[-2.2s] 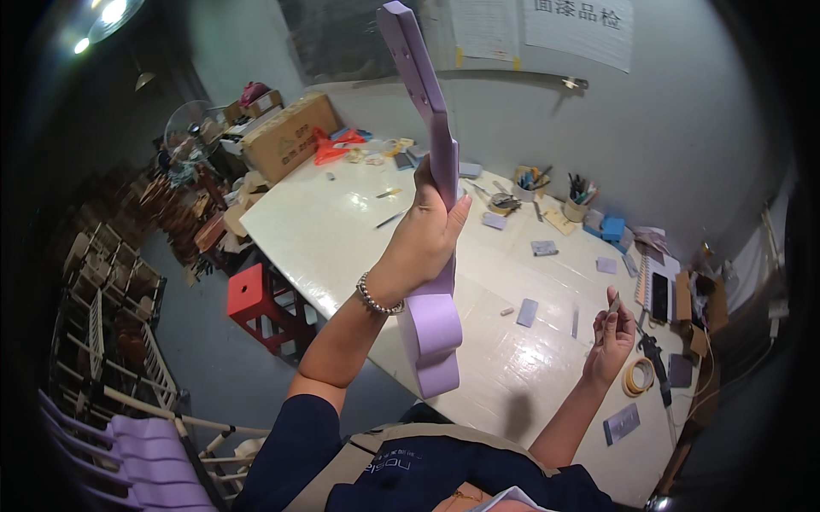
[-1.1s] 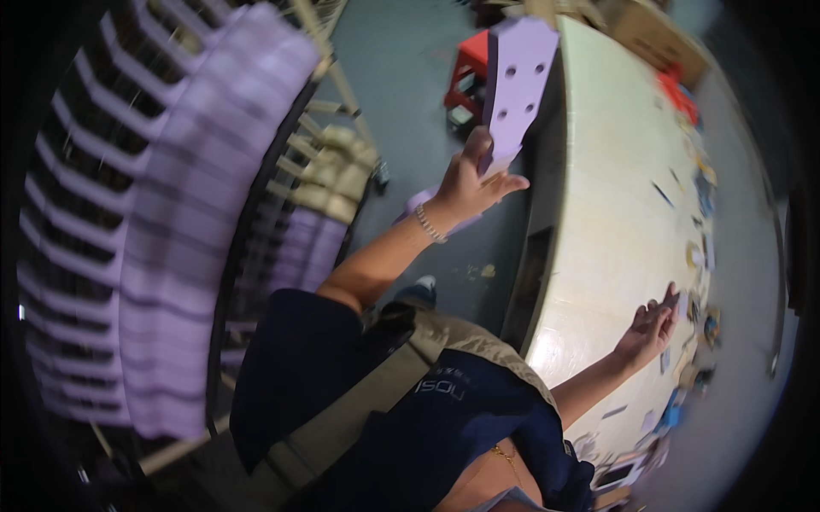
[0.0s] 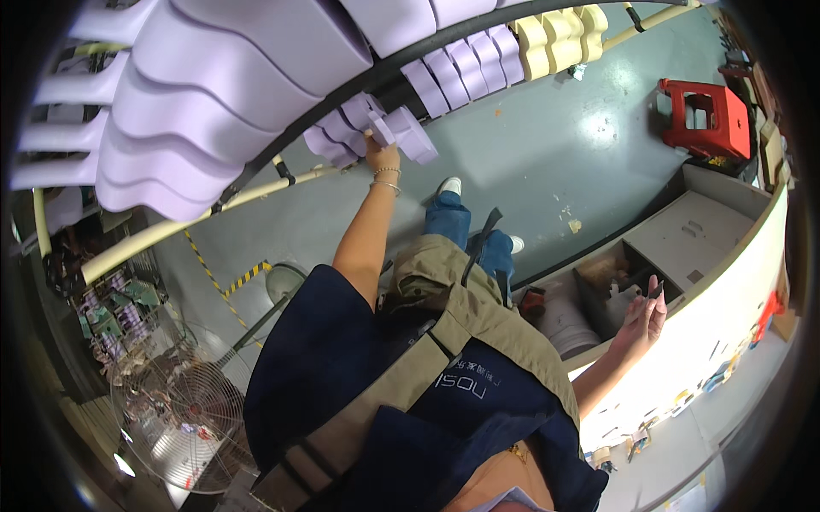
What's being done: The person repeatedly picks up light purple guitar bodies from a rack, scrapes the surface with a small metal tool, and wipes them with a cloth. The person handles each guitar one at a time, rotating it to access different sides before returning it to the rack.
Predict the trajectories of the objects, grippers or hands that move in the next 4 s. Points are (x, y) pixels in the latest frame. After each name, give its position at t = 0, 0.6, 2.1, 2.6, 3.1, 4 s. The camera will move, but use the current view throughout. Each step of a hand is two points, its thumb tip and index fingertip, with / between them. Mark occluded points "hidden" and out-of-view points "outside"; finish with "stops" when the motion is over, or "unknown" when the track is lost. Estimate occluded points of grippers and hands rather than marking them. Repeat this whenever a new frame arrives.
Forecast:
light purple guitar: hidden hidden (665, 312) (691, 318) (695, 345) (676, 361)
small metal scraper blade: (656, 291) (603, 282) hidden (599, 389) (591, 402) (560, 414)
left hand: (392, 134)/(377, 131) (350, 91)/(341, 91) (679, 242)/(665, 249) (755, 282)/(745, 285) (754, 318)/(745, 323) (732, 338)/(723, 341)
right hand: (653, 300)/(658, 287) (599, 289)/(603, 282) (638, 360)/(640, 348) (597, 388)/(598, 383) (590, 401)/(593, 394) (561, 411)/(564, 404)

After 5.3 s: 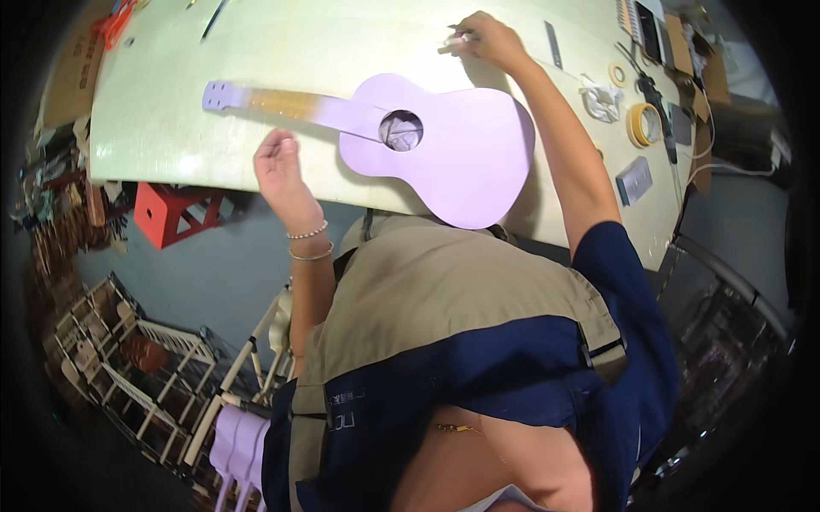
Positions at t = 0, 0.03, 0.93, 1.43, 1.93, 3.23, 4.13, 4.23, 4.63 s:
small metal scraper blade: (456, 27) (454, 24) (416, 167) (417, 173) (440, 115) (421, 113) (450, 83) (450, 82) (592, 71)
small pale filler stick: (454, 42) (452, 38) (388, 175) (390, 178) (364, 153) hidden (330, 111) (333, 112) (351, 74)
small cream masking tape roll: (594, 154) (594, 154) (594, 154) (594, 154) hidden hidden hidden hidden (579, 91)
left hand: (281, 146)/(273, 134) (291, 148)/(285, 136) (400, 182)/(394, 163) (397, 181)/(401, 166) (372, 155)/(367, 141) (329, 107)/(324, 100) (331, 111)/(327, 103) (335, 112)/(327, 105) (361, 75)/(352, 70)
right hand: (456, 48)/(453, 34) (452, 49)/(450, 35) (422, 164)/(428, 171) (420, 169)/(427, 176) (443, 114)/(438, 117) (439, 108)/(427, 103) (456, 91)/(448, 82) (456, 89)/(450, 80) (585, 73)/(581, 73)

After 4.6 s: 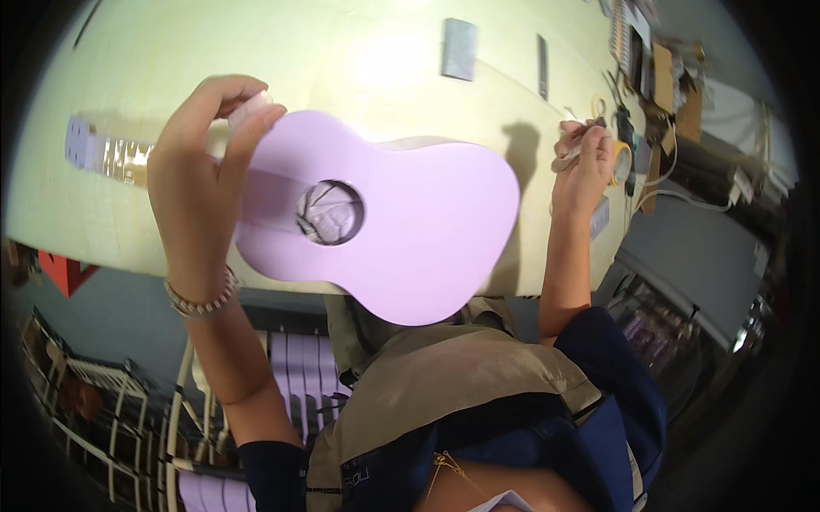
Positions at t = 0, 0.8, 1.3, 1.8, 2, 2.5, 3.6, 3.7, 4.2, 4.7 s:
light purple guitar: (307, 205) (307, 205) (307, 205) (307, 205) (307, 205) (307, 205) (281, 250) (284, 258) (307, 282) (292, 274)
small metal scraper blade: (597, 124) (569, 248) (539, 298) (583, 211) (568, 210) (509, 268) (519, 273) (520, 279) hidden hidden
small pale filler stick: (250, 109) (326, 50) stops
small cream masking tape roll: (568, 138) (544, 203) (522, 278) (540, 242) (546, 231) (555, 209) stops
left hand: (268, 112)/(253, 102) (524, 209)/(535, 185) (475, 297)/(488, 304) (356, 227)/(340, 219) (276, 155)/(261, 153) (151, 135)/(119, 154) unknown
right hand: (589, 125)/(581, 121) (536, 228)/(546, 216) (506, 285)/(516, 274) (572, 191)/(587, 177) (558, 194)/(592, 177) (498, 251)/(493, 232) (528, 263)/(491, 227) (531, 267)/(495, 229) (543, 273)/(500, 232) (497, 233)/(482, 215)

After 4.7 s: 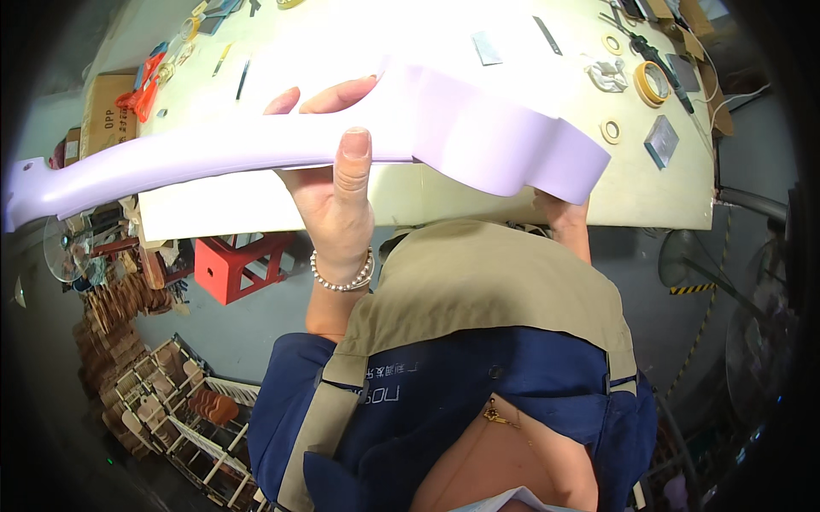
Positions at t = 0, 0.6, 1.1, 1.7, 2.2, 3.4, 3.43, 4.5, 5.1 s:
light purple guitar: (404, 128) (415, 116) (415, 105) (340, 145) (296, 276) (324, 199) (324, 199) (426, 115) (357, 124)
small metal scraper blade: hidden hidden hidden (574, 166) hidden (544, 141) (543, 140) hidden (584, 162)
left hand: (348, 131)/(295, 81) (405, 131)/(311, 77) (359, 102)/(283, 67) (239, 187)/(256, 160) (289, 249)/(300, 232) (200, 226)/(213, 204) (199, 228)/(212, 202) (341, 91)/(337, 40) (224, 118)/(254, 81)
right hand: (570, 161)/(556, 152) (557, 163)/(551, 168) (564, 159)/(554, 165) (555, 146)/(530, 136) (414, 278)/(373, 187) (548, 146)/(505, 143) (549, 146)/(507, 144) (569, 147)/(536, 152) (613, 135)/(571, 127)

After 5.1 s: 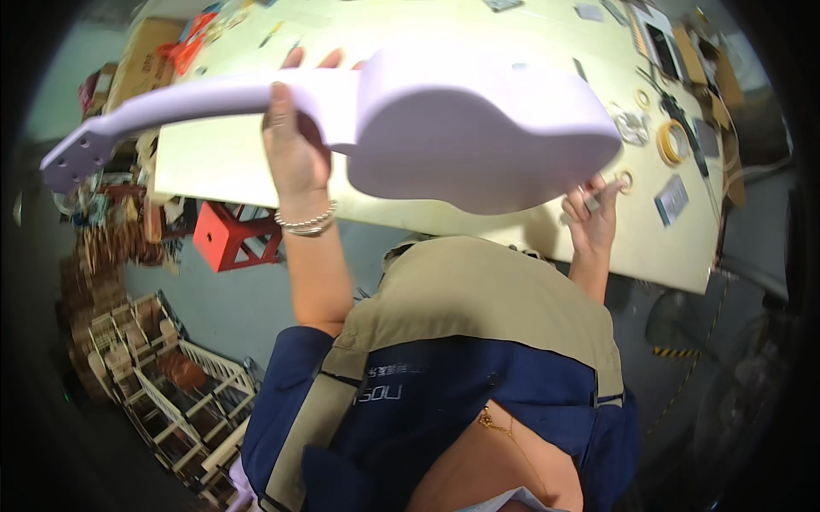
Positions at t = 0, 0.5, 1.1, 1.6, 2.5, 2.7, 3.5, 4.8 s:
light purple guitar: (391, 122) (406, 127) (422, 129) (419, 152) (460, 156) (460, 156) (460, 156) (439, 154)
small metal scraper blade: (592, 202) (598, 199) (599, 200) (621, 196) (561, 238) (571, 231) hidden (590, 228)
small cream masking tape roll: (624, 180) (624, 180) (624, 180) (623, 178) (554, 227) (564, 226) (610, 170) hidden
left hand: (271, 87)/(304, 61) (289, 117)/(313, 104) (309, 122)/(334, 117) (354, 142)/(370, 152) (519, 217)/(519, 213) (524, 221)/(526, 219) (442, 134)/(390, 110) (327, 116)/(329, 100)
right hand: (624, 182)/(586, 168) (612, 189)/(571, 146) (593, 177)/(570, 152) (613, 192)/(621, 187) (542, 226)/(550, 219) (566, 212)/(567, 208) (595, 189)/(615, 177) (621, 206)/(585, 186)

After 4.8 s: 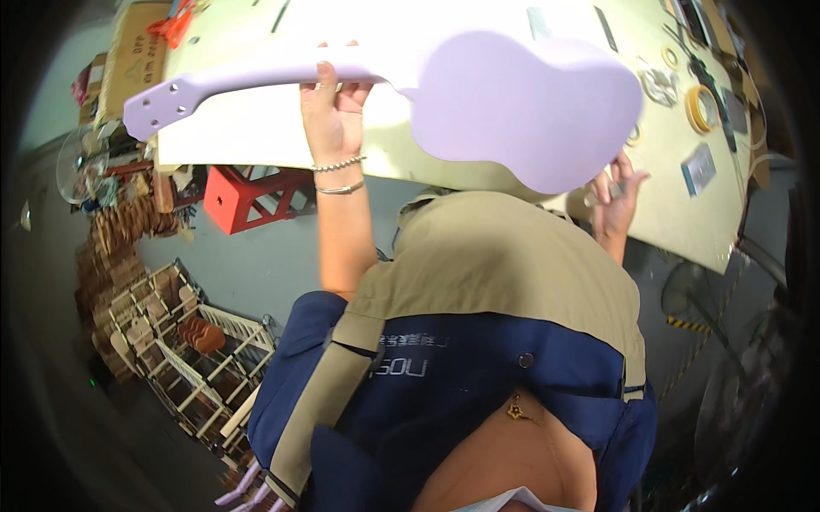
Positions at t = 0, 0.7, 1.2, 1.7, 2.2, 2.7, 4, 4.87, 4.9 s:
light purple guitar: (448, 100) (458, 90) (466, 67) (480, 80) (454, 61) (435, 69) (219, 84) (383, 123) (385, 121)
small metal scraper blade: (615, 191) (613, 177) (615, 178) hidden hidden hidden (585, 147) (577, 201) (572, 199)
left hand: (323, 65)/(325, 48) (355, 78)/(359, 34) (324, 39)/(334, 9) (345, 73)/(376, 19) (305, 46)/(324, 5) (300, 64)/(311, 9) (266, 15)/(228, 15) (460, 151)/(473, 133) (459, 150)/(471, 133)
right hand: (650, 172)/(612, 145) (637, 159)/(610, 138) (640, 157)/(611, 133) (640, 168)/(611, 141) (634, 157)/(607, 132) (615, 144)/(588, 133) (581, 128)/(556, 132) (568, 207)/(578, 199) (564, 206)/(574, 198)

